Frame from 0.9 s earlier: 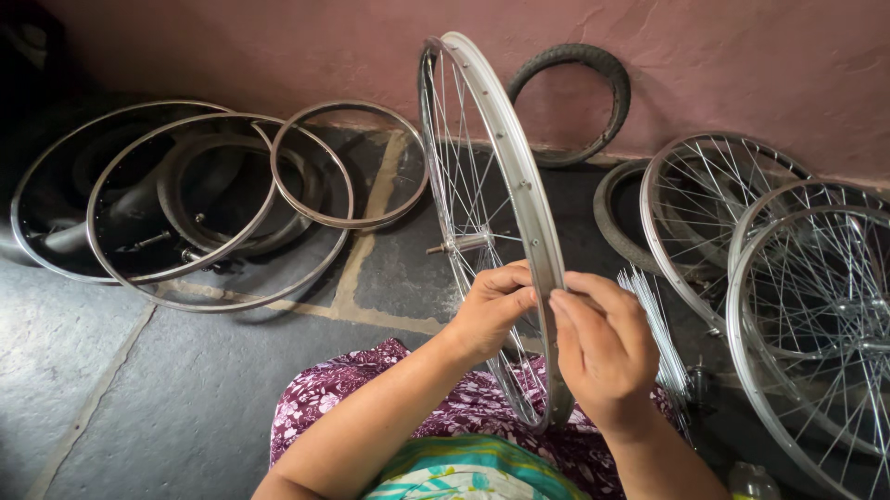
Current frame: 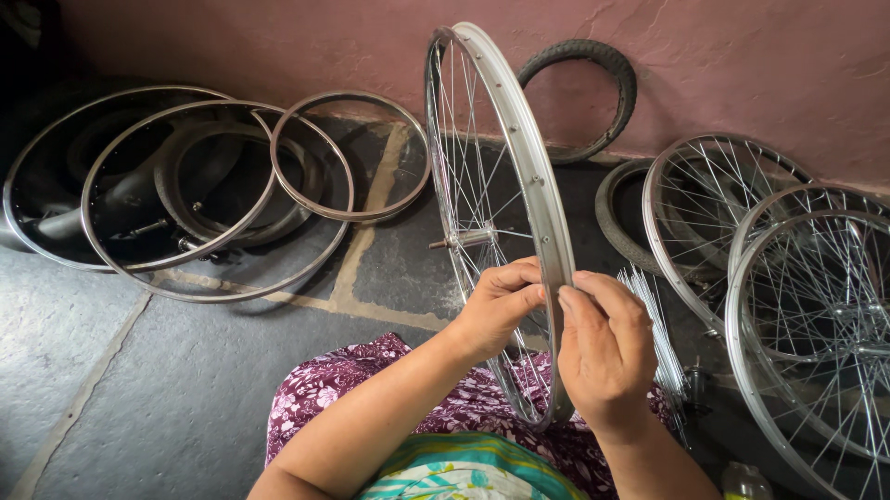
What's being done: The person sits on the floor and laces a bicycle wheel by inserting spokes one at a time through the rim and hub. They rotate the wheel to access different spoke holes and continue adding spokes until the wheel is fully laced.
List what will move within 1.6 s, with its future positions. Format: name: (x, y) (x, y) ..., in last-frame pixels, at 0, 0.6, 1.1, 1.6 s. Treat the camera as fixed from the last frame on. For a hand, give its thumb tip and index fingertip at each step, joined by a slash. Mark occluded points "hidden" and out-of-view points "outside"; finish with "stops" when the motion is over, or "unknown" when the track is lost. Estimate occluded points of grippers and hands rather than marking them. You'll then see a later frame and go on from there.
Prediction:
right hand: (565, 293)/(568, 286) (558, 303)/(555, 288) (570, 362)/(602, 330) (556, 389)/(578, 358)

